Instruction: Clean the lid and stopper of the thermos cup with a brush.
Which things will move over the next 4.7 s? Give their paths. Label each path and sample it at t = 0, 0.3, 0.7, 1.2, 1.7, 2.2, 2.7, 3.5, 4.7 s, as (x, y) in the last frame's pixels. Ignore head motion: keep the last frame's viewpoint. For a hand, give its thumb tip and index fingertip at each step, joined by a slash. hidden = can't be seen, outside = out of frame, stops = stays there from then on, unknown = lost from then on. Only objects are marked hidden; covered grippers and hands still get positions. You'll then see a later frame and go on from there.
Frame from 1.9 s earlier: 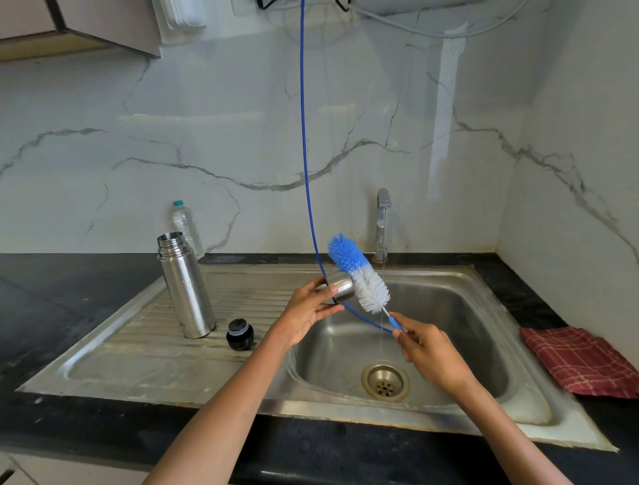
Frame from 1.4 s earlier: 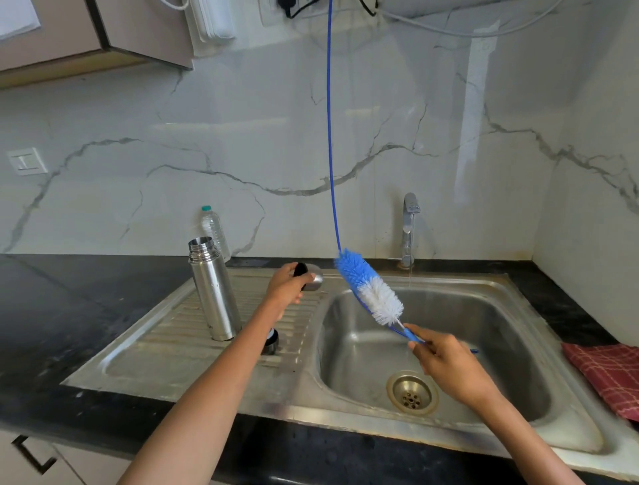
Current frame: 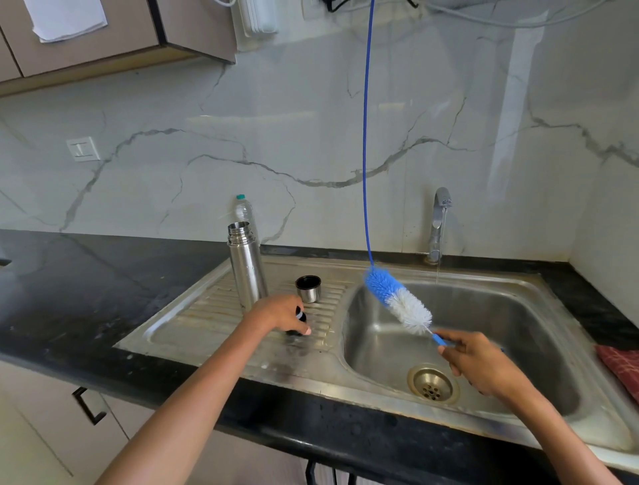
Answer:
blue and white bottle brush: (411, 313) (437, 314) (501, 332) (487, 314) (480, 298) (483, 290) (454, 304) (447, 308) (486, 309)
black thermos stopper: (298, 321) (335, 286) (401, 284) (401, 285) (399, 286) (400, 284) (398, 283) (400, 277) (434, 278)
left hand: (309, 330)/(300, 314) (341, 293)/(339, 274) (402, 278)/(399, 280) (398, 283)/(391, 280) (395, 283)/(391, 287) (398, 283)/(394, 287) (403, 285)/(401, 285) (414, 293)/(398, 277) (445, 295)/(433, 278)
right hand: (443, 346)/(434, 329) (471, 349)/(460, 332) (537, 370)/(523, 373) (532, 339)/(531, 341) (523, 324)/(532, 321) (520, 314)/(531, 334) (490, 338)/(508, 362) (478, 343)/(491, 367) (521, 346)/(519, 353)

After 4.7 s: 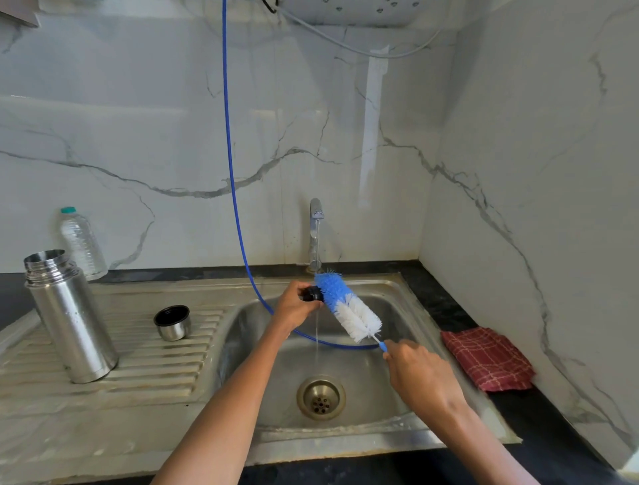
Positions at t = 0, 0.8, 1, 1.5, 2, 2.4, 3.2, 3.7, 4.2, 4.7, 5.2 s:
blue and white bottle brush: (358, 319) (354, 320) (360, 326) (351, 326) (329, 327) (328, 316) (331, 311) (333, 320) (320, 318) (321, 316) (314, 317)
black thermos stopper: (312, 294) (315, 300) (307, 306) (303, 307) (278, 305) (284, 303) (283, 301) (277, 305) (270, 309) (268, 301) (274, 294)
left hand: (325, 306)/(313, 290) (323, 309)/(314, 292) (314, 313)/(303, 298) (312, 322)/(300, 303) (292, 319)/(277, 305) (295, 318)/(278, 300) (299, 312)/(292, 298) (292, 317)/(282, 300) (277, 303)/(278, 304) (260, 293)/(264, 288) (274, 287)/(268, 281)
right hand: (388, 351)/(388, 356) (382, 349)/(385, 364) (390, 357)/(393, 372) (379, 360)/(381, 367) (363, 363)/(363, 366) (362, 350)/(354, 334) (373, 347)/(362, 324) (377, 370)/(363, 346) (363, 354)/(346, 331) (358, 356)/(345, 335) (345, 360)/(332, 344)

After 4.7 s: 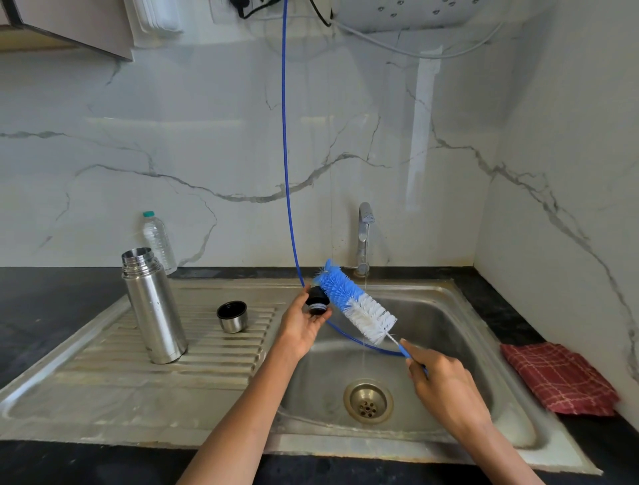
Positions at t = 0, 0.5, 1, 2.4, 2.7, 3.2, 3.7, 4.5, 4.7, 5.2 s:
blue and white bottle brush: (371, 319) (364, 319) (361, 330) (360, 335) (368, 312) (368, 318) (359, 305) (348, 297) (356, 310) (354, 306)
black thermos stopper: (318, 301) (323, 295) (317, 296) (324, 304) (334, 308) (313, 299) (323, 300) (330, 312) (318, 308) (323, 311)
left hand: (310, 293)/(314, 288) (324, 288)/(318, 282) (328, 301)/(315, 291) (330, 307)/(322, 290) (338, 309)/(326, 290) (312, 294)/(311, 290) (322, 288)/(327, 296) (331, 295)/(340, 312) (320, 293)/(328, 307) (324, 299)/(332, 312)
right hand: (409, 362)/(395, 339) (395, 364)/(382, 348) (395, 372)/(393, 381) (382, 366)/(383, 378) (388, 346)/(395, 366) (403, 363)/(400, 364) (397, 349)/(387, 321) (383, 335)/(375, 313) (395, 346)/(384, 327) (394, 342)/(384, 324)

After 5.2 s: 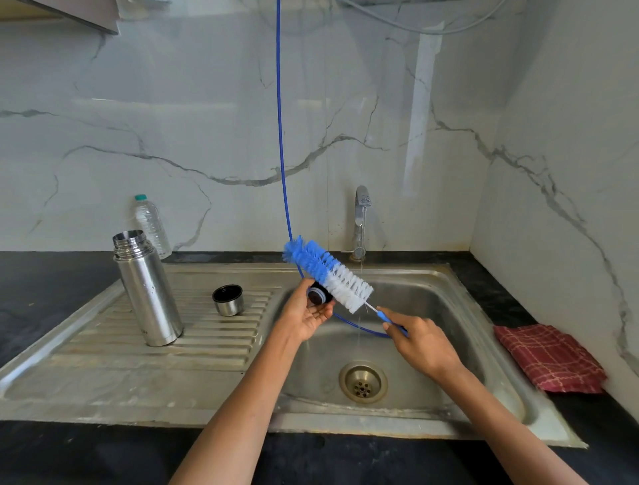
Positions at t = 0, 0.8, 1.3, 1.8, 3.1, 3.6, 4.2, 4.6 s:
blue and white bottle brush: (350, 289) (371, 284) (344, 281) (342, 286) (353, 279) (335, 290) (342, 280) (354, 282)
black thermos stopper: (319, 294) (300, 274) (317, 270) (314, 271) (318, 276) (299, 280) (313, 276) (304, 279)
left hand: (321, 282)/(328, 295) (303, 275)/(304, 275) (324, 276)/(310, 267) (322, 279)/(311, 269) (312, 274)/(313, 268) (300, 270)/(308, 267) (311, 273)/(317, 270) (299, 273)/(301, 275)
right hand: (389, 324)/(379, 307) (405, 319)/(394, 317) (364, 314)/(358, 327) (366, 316)/(357, 324) (383, 322)/(382, 313) (364, 330)/(364, 324) (365, 318)/(365, 313) (375, 321)/(375, 315)

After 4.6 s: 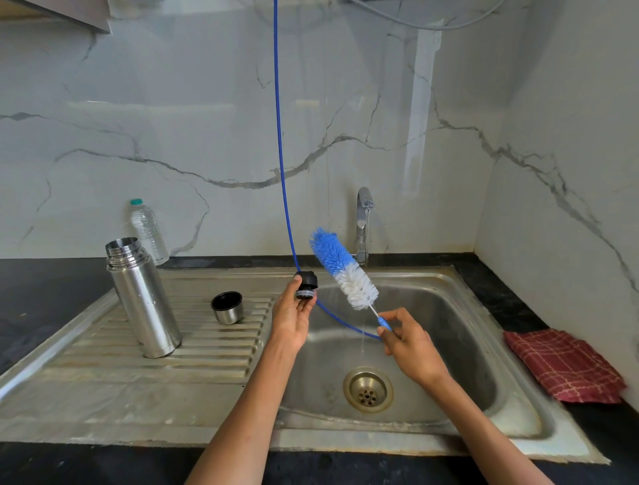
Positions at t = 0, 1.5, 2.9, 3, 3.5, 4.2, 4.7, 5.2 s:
blue and white bottle brush: (358, 288) (351, 299) (349, 296) (346, 303) (341, 304) (344, 299) (346, 297) (342, 286)
black thermos stopper: (306, 285) (301, 284) (308, 291) (302, 291) (301, 292) (321, 284) (310, 284) (278, 274)
left hand: (301, 279)/(303, 281) (293, 278)/(299, 281) (324, 295)/(309, 281) (320, 293)/(304, 280) (304, 286)/(303, 283) (315, 284)/(315, 280) (309, 282)/(303, 278) (274, 274)/(268, 269)
right hand: (381, 329)/(380, 322) (387, 341)/(378, 326) (385, 334)/(370, 312) (387, 340)/(370, 318) (381, 346)/(367, 327) (361, 329)/(353, 321) (369, 330)/(361, 320) (372, 329)/(370, 324)

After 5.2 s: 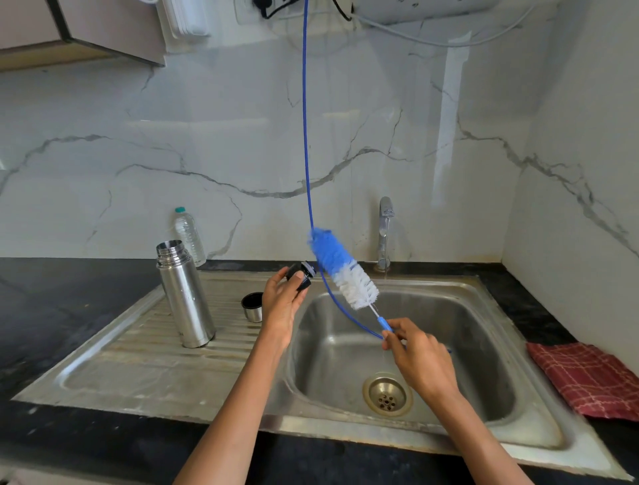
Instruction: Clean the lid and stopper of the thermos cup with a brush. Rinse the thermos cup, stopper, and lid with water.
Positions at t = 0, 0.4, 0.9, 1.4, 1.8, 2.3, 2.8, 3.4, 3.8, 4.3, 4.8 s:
blue and white bottle brush: (357, 288) (329, 292) (275, 259) (250, 259) (258, 259) stops
black thermos stopper: (301, 276) (252, 289) (240, 289) (229, 289) (233, 291) (236, 295) (245, 328) (245, 339) stops
steel thermos body: (186, 295) (186, 295) (186, 295) (186, 295) (186, 295) (186, 295) (186, 295) (186, 295) (189, 270) (361, 302) (394, 308)
left hand: (297, 276)/(291, 272) (252, 291)/(248, 288) (249, 290)/(227, 281) (241, 286)/(215, 278) (245, 290)/(217, 279) (249, 295)/(221, 281) (257, 337)/(231, 307) (205, 284)/(154, 277) (214, 262)/(180, 239) (379, 304)/(364, 275) (351, 297)/(344, 277)
right hand: (386, 331)/(385, 327) (359, 327)/(357, 334) (295, 284)/(291, 286) (281, 265)/(278, 263) (289, 263)/(289, 257) (281, 275)/(276, 276) (283, 322)/(280, 324) (277, 322)/(273, 325) (290, 314)/(283, 317) (356, 280)/(368, 261) (371, 288)/(387, 275)

